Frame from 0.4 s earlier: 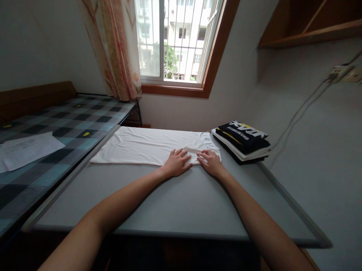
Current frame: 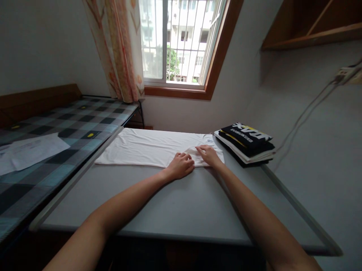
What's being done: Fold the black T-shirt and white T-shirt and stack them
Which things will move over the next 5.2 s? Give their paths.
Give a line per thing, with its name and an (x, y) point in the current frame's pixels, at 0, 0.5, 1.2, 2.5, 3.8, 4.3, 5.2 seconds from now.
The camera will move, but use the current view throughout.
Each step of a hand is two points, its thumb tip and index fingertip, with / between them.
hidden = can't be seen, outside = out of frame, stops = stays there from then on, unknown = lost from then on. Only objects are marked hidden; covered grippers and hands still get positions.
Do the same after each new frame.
left hand: (195, 167)/(193, 166) (194, 166)/(193, 166) (194, 167)/(190, 163) (105, 148)/(105, 146) (76, 144)/(80, 148) (105, 145)/(104, 146) (108, 149)/(106, 147)

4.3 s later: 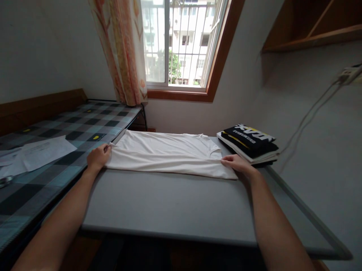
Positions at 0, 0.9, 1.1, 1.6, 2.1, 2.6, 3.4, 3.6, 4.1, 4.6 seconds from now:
left hand: (111, 147)/(109, 148) (113, 151)/(111, 149) (126, 151)/(125, 145) (135, 155)/(137, 153) (130, 149)/(131, 148) (131, 154)/(130, 151) (146, 166)/(149, 156) (146, 164)/(148, 154) (136, 157)/(133, 148) (130, 166)/(129, 155)
right hand: (220, 163)/(222, 165) (224, 163)/(227, 165) (223, 161)/(226, 165) (223, 160)/(226, 164) (224, 159)/(225, 162) (223, 158)/(224, 160) (197, 160)/(198, 154) (202, 160)/(203, 154) (208, 160)/(210, 154) (212, 171)/(214, 162)

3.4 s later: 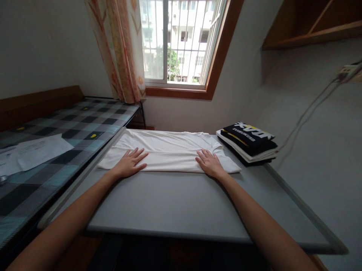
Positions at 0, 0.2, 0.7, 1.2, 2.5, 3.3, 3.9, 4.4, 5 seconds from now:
white T-shirt: (169, 151) (169, 151) (170, 151) (169, 159) (170, 163) (172, 164) (169, 165) stops
left hand: (145, 165)/(148, 154) (144, 163)/(146, 152) (135, 155)/(131, 146) (129, 165)/(127, 153) (160, 147)/(158, 141) (181, 146)/(180, 143) stops
right hand: (196, 158)/(197, 152) (201, 158)/(202, 152) (207, 158)/(209, 151) (211, 169)/(213, 160) (199, 149)/(205, 144) (188, 141)/(189, 138) (199, 132)/(200, 132) (197, 133)/(196, 130) (203, 150)/(199, 145)

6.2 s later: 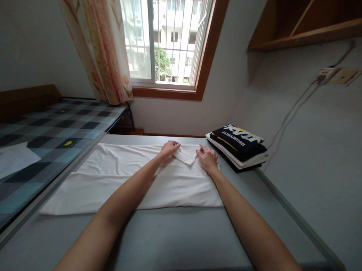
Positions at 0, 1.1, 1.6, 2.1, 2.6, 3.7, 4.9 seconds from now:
left hand: (180, 145)/(180, 147) (174, 147)/(178, 144) (172, 153)/(178, 148) (171, 150)/(175, 144) (171, 152)/(176, 147) (176, 149)/(178, 146) (120, 146)/(122, 146)
right hand: (198, 150)/(200, 146) (189, 164)/(188, 164) (190, 160)/(188, 161) (192, 161)/(187, 159) (189, 165)/(186, 164) (186, 159)/(189, 150) (190, 152)/(190, 147)

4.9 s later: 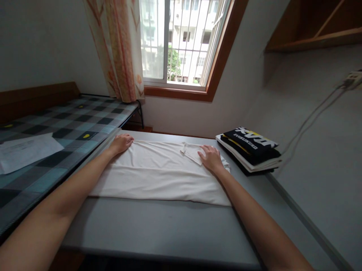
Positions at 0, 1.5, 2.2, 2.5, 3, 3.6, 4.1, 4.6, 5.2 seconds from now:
white T-shirt: (165, 171) (159, 172) (161, 172) (161, 173) (161, 172) (163, 160) stops
left hand: (133, 141)/(134, 142) (90, 170)/(93, 170) (143, 165)/(144, 162) (167, 160)/(169, 154) (157, 153)/(155, 154) (158, 145)/(154, 145) (142, 157)/(143, 151) (112, 163)/(119, 159) (109, 156)/(110, 156)
right hand: (199, 152)/(199, 147) (212, 170)/(210, 171) (226, 161)/(223, 161) (226, 167)/(224, 168) (221, 162)/(219, 162) (200, 153)/(202, 147) (209, 156)/(208, 152) (221, 161)/(218, 159) (221, 158)/(220, 157)

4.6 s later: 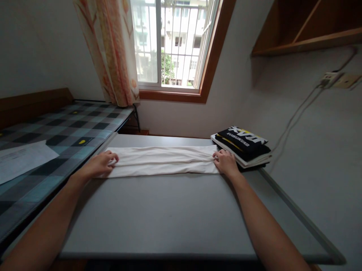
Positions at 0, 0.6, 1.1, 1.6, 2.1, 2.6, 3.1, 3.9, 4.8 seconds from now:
left hand: (110, 167)/(118, 163) (108, 160)/(109, 161) (111, 165)/(110, 164) (122, 166)/(124, 162) (132, 163)/(131, 165) (132, 160)/(129, 151) (140, 162)/(139, 152) (129, 158)/(127, 152) (113, 156)/(105, 158)
right hand: (217, 160)/(214, 158) (217, 156)/(215, 156) (213, 158)/(211, 157) (204, 160)/(201, 157) (191, 160)/(189, 161) (193, 160)/(193, 154) (179, 157)/(180, 150) (205, 154)/(205, 150) (202, 157)/(203, 152)

